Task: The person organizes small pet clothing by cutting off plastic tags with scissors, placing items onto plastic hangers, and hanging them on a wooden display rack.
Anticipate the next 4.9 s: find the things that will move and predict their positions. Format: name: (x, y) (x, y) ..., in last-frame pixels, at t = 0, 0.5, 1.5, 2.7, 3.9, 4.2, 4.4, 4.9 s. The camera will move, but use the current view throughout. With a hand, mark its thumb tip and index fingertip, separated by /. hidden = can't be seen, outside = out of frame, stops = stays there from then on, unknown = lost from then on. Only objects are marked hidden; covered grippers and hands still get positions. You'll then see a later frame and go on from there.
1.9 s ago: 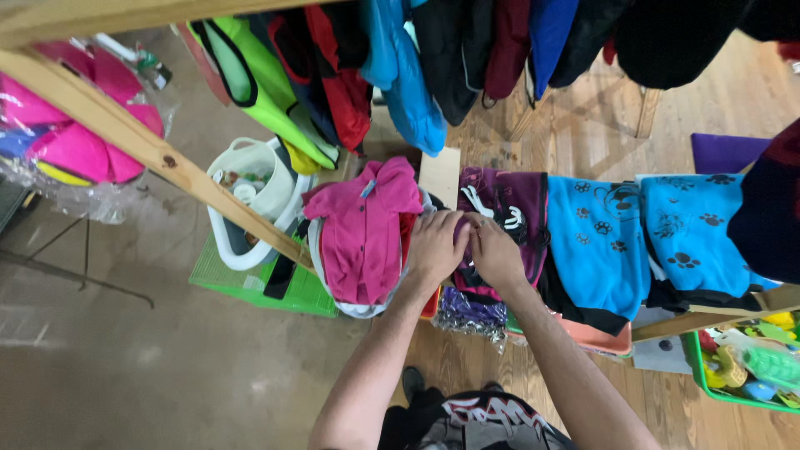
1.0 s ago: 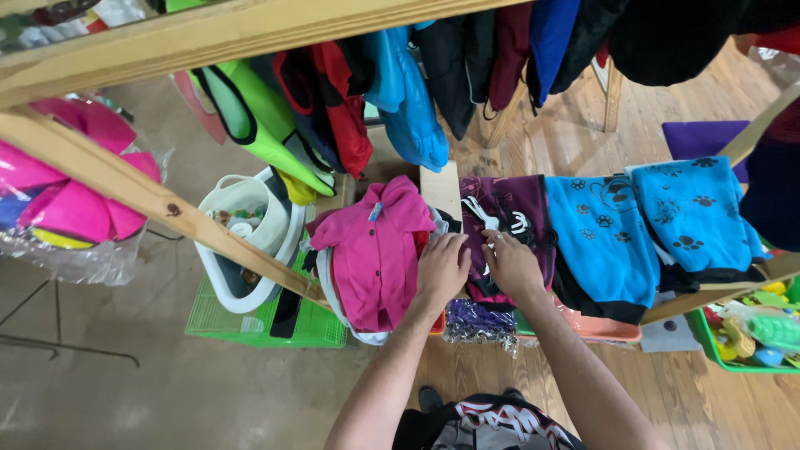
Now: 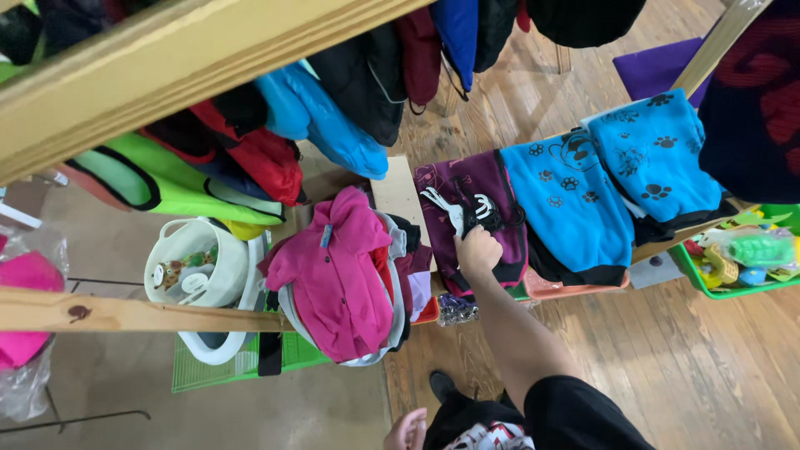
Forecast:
bright pink buttoned pet shirt: (335, 275) (335, 275) (335, 275) (359, 253) (416, 266) (460, 244) (464, 226) (457, 220)
black plastic hanger: (475, 219) (475, 228) (460, 313) (468, 262) (554, 204) (531, 179) (532, 160) (525, 153)
left hand: (425, 418)/(427, 406) (424, 407)/(430, 397) (362, 304)/(364, 295) (343, 216)/(317, 198) (387, 232)/(396, 221) (432, 213)/(430, 173) (418, 209)/(415, 160) (425, 202)/(419, 195)
right hand: (456, 234)/(480, 232) (475, 238)/(481, 243) (464, 320)/(470, 344) (451, 272)/(444, 282) (544, 223)/(527, 237) (522, 201)/(496, 209) (527, 181)/(571, 220) (521, 170)/(578, 195)

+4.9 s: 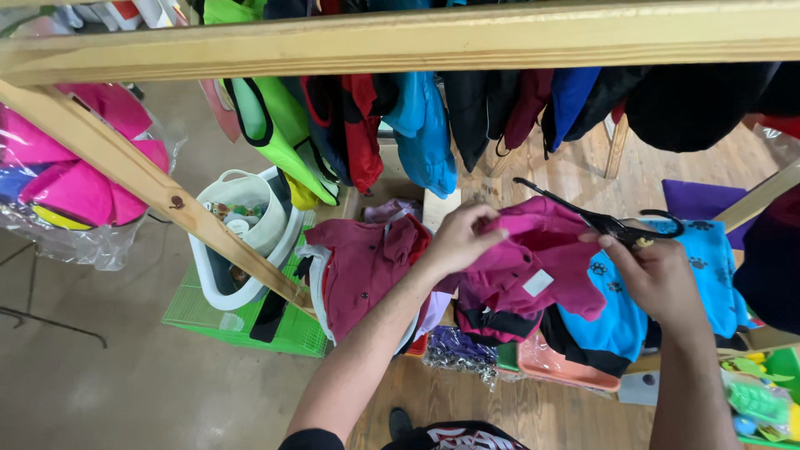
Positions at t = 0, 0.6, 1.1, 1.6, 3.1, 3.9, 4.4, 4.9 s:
bright pink buttoned pet shirt: (531, 262) (510, 242) (528, 236) (534, 245) (505, 303) (525, 295) (489, 324) (492, 300)
black plastic hanger: (612, 228) (591, 227) (601, 231) (571, 251) (484, 256) (486, 280) (462, 298) (455, 285)
left hand: (511, 237)/(504, 230) (493, 191)/(494, 190) (510, 199)/(511, 196) (526, 197)/(527, 193) (514, 267)/(522, 259) (482, 277)/(489, 280) (488, 292)/(496, 273) (469, 282)/(480, 263)
right hand: (607, 240)/(653, 277) (593, 246)/(627, 270) (604, 247)/(635, 275) (571, 266)/(566, 254) (489, 296)/(498, 272) (586, 313)/(569, 275) (557, 307)/(551, 329) (548, 326)/(524, 352)

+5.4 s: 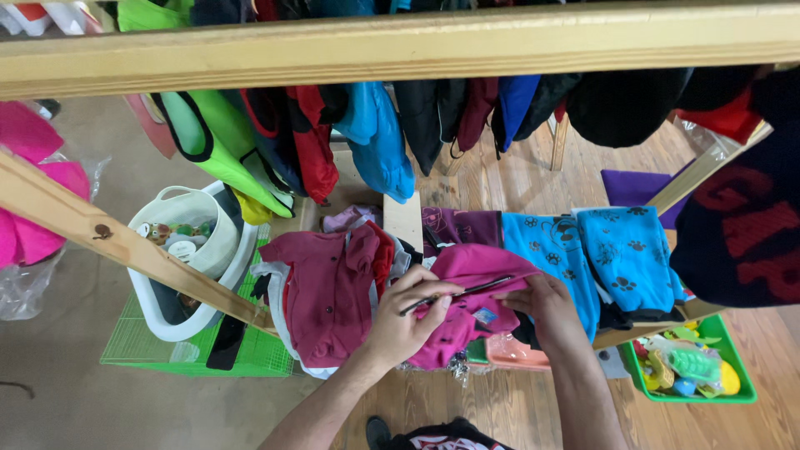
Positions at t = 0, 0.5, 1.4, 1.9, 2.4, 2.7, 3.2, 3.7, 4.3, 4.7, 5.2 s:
bright pink buttoned pet shirt: (472, 297) (482, 298) (474, 343) (469, 311) (472, 307) (464, 305) (505, 267) (596, 179) (649, 147) (629, 160) (650, 236)
black plastic hanger: (452, 295) (456, 303) (451, 297) (503, 275) (534, 263) (539, 260) (589, 218) (756, 115) outside outside outside
left hand: (450, 298)/(460, 289) (450, 299)/(458, 299) (466, 317)/(468, 320) (436, 310)/(442, 284) (435, 290)/(449, 285) (415, 287)/(433, 287) (416, 281)/(427, 265) (409, 311)/(425, 306) (398, 316)/(412, 313) (434, 311)/(442, 298) outside
right hand: (523, 272)/(507, 281) (545, 265)/(530, 298) (475, 295)/(459, 261) (523, 298)/(504, 282) (521, 286)/(537, 306) (539, 278)/(534, 300) (573, 238)/(589, 274) (716, 144)/(711, 187) outside/(780, 159) (799, 107)/(783, 157) outside

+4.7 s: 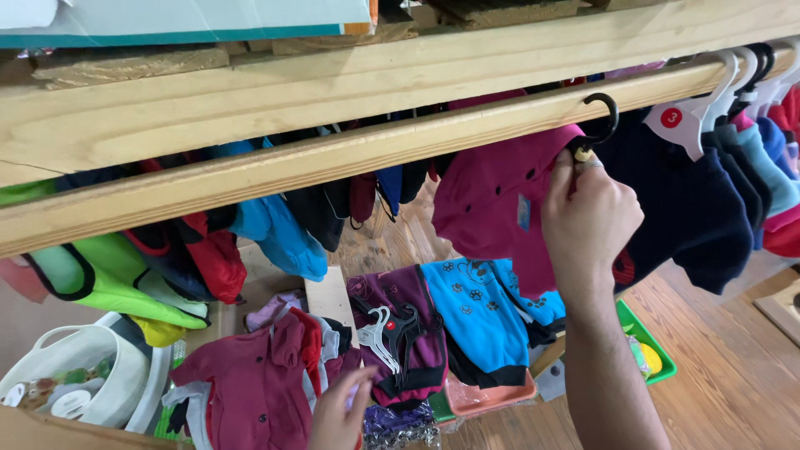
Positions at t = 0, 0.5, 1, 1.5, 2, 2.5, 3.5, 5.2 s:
bright pink buttoned pet shirt: (502, 200) (541, 259) (540, 264) (549, 267) (537, 258) (531, 225) (496, 279) (496, 279)
black plastic hanger: (588, 138) (586, 131) (591, 118) (593, 113) (582, 119) (582, 117) hidden hidden
white plastic hanger: (372, 335) (372, 335) (372, 335) (372, 335) (372, 335) (372, 335) (372, 335) (452, 388)
left hand: (368, 385)/(375, 368) (552, 190)/(574, 155) (570, 129)/(593, 83) (576, 128)/(591, 73) (561, 125)/(581, 76) (427, 318)/(436, 284) outside (378, 397)/(380, 379)
right hand: (568, 153)/(575, 186) (579, 156)/(592, 192) (583, 155)/(604, 188) (588, 156)/(607, 181) (577, 155)/(584, 180) (573, 159)/(593, 172) (374, 357)/(382, 352) (451, 426)/(449, 434)

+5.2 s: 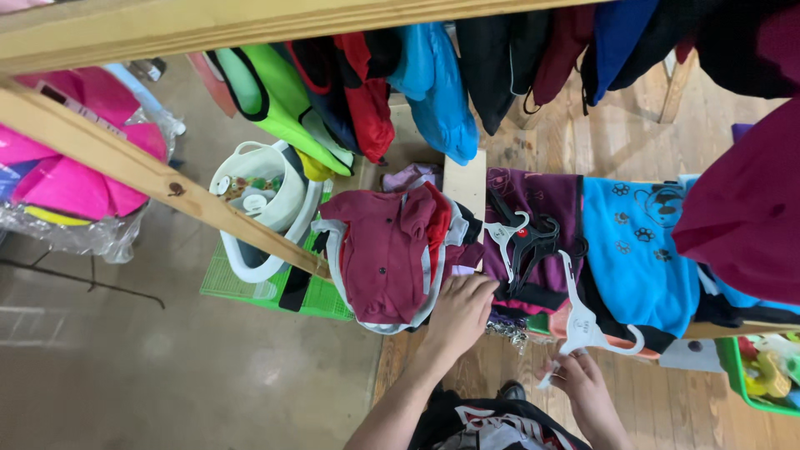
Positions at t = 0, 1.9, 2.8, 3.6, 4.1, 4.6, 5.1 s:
maroon buttoned pet shirt: (381, 254) (360, 247) (652, 327) (578, 346) (566, 363) (526, 352) (560, 333)
white plastic hanger: (581, 328) (589, 311) (798, 401) (726, 364) (657, 245) (593, 259) (573, 241)
left hand: (490, 296)/(497, 282) (427, 231)/(438, 201) (577, 333)/(568, 326) (592, 346)/(585, 328) (595, 361)/(590, 346) (580, 339)/(578, 321) (561, 304)/(525, 288)
right hand: (556, 353)/(551, 358) (632, 356)/(624, 358) (792, 428)/(760, 435) (764, 420)/(741, 430) (590, 361)/(582, 378) (545, 371)/(548, 371) (609, 386)/(614, 391)

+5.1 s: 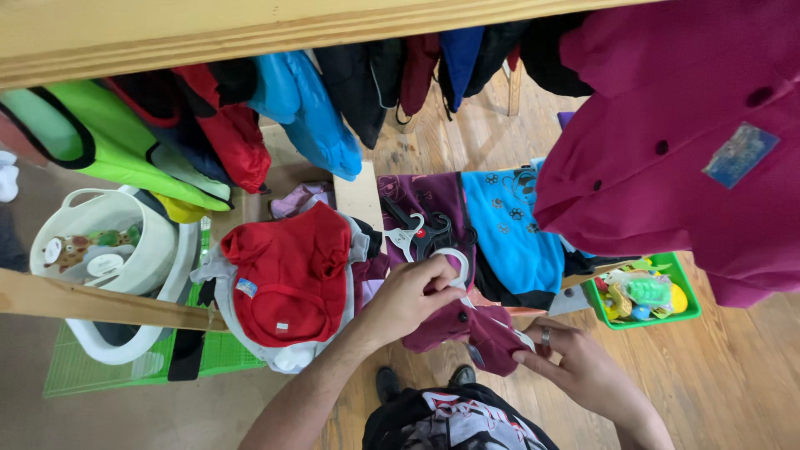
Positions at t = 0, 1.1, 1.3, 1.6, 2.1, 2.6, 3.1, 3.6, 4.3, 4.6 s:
maroon buttoned pet shirt: (469, 331) (481, 356) (497, 358) (508, 364) (464, 294) (464, 285) (539, 191) (578, 140) (582, 152) (635, 145)
white plastic hanger: (458, 285) (456, 298) (478, 310) (509, 305) (537, 269) (524, 244) (639, 144) (697, 35) (695, 41) (696, 43)
left hand: (464, 296)/(430, 289) (465, 313)/(427, 304) (482, 341)/(456, 327) (496, 318)/(481, 319) (432, 284)/(427, 269) (416, 271)/(414, 263) (392, 253)/(392, 226) (385, 252)/(387, 234) (391, 274)/(396, 258) (389, 290)/(396, 278)
right hand: (516, 356)/(521, 359) (565, 350)/(560, 355) (552, 338)/(548, 345) (504, 333)/(495, 333) (548, 288)/(541, 294) (540, 260)/(537, 250) (643, 176)/(650, 171) (695, 69)/(697, 71) (701, 75)/(734, 50) (528, 170)/(517, 168)

